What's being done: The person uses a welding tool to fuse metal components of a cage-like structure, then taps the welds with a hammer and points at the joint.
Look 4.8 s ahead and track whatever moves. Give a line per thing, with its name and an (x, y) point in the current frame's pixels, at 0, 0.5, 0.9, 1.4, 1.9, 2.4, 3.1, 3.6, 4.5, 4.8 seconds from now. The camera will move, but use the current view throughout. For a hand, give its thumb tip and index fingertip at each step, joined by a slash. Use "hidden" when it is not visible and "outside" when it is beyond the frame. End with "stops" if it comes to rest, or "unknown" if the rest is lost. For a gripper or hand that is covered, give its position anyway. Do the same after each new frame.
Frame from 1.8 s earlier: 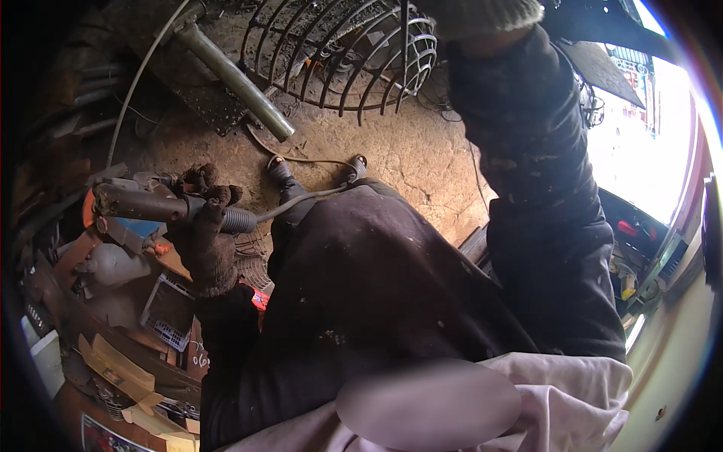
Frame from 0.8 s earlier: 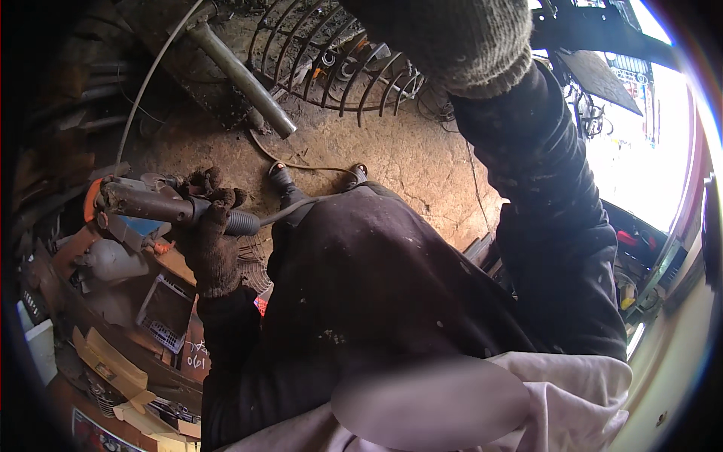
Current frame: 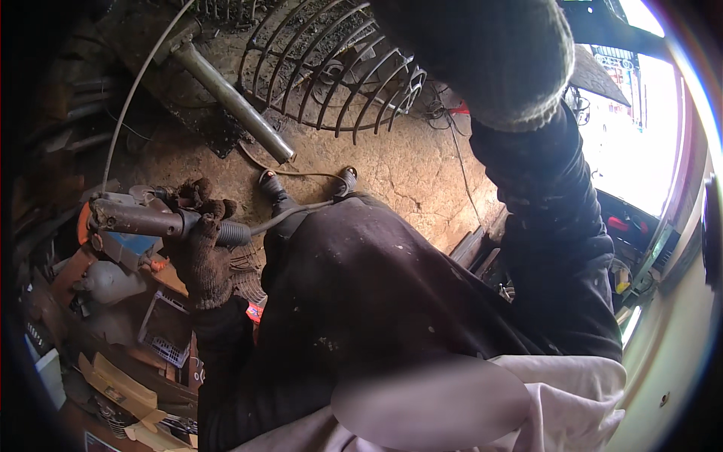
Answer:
welding electrode holder with rod: (160, 223) (161, 224) (161, 219) (164, 223) (163, 223) (162, 226) (173, 248) (184, 249) (197, 258) (196, 251)
left hand: (211, 213)/(168, 190) (213, 216)/(172, 190) (212, 212)/(170, 184) (212, 212)/(168, 186) (207, 215)/(168, 197) (208, 216)/(157, 193) (208, 224)/(167, 221) (222, 226)/(175, 230) (233, 235)/(193, 230) (234, 230)/(183, 234)

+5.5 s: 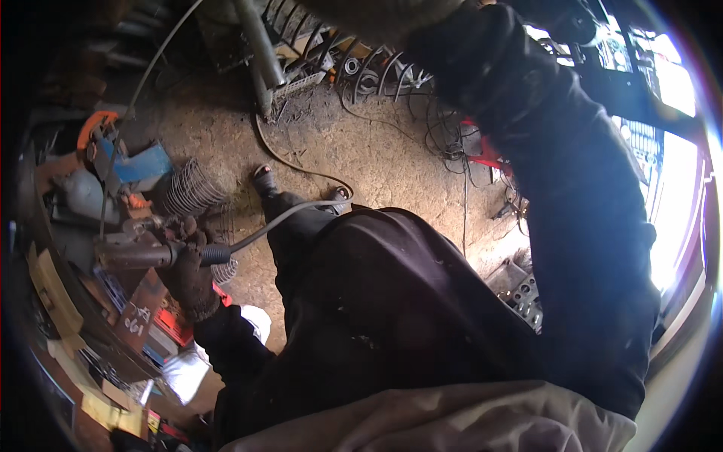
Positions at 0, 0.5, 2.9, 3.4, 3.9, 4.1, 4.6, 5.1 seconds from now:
welding electrode holder with rod: (158, 255) (154, 251) (195, 243) (196, 240) (195, 237) (194, 234) stops
left hand: (191, 250)/(161, 224) (188, 255)/(170, 227) (179, 238)/(195, 219) (185, 236)/(197, 213) (222, 243)/(201, 207) (235, 244)/(203, 206) (243, 235)/(216, 203) (227, 228)/(205, 202)

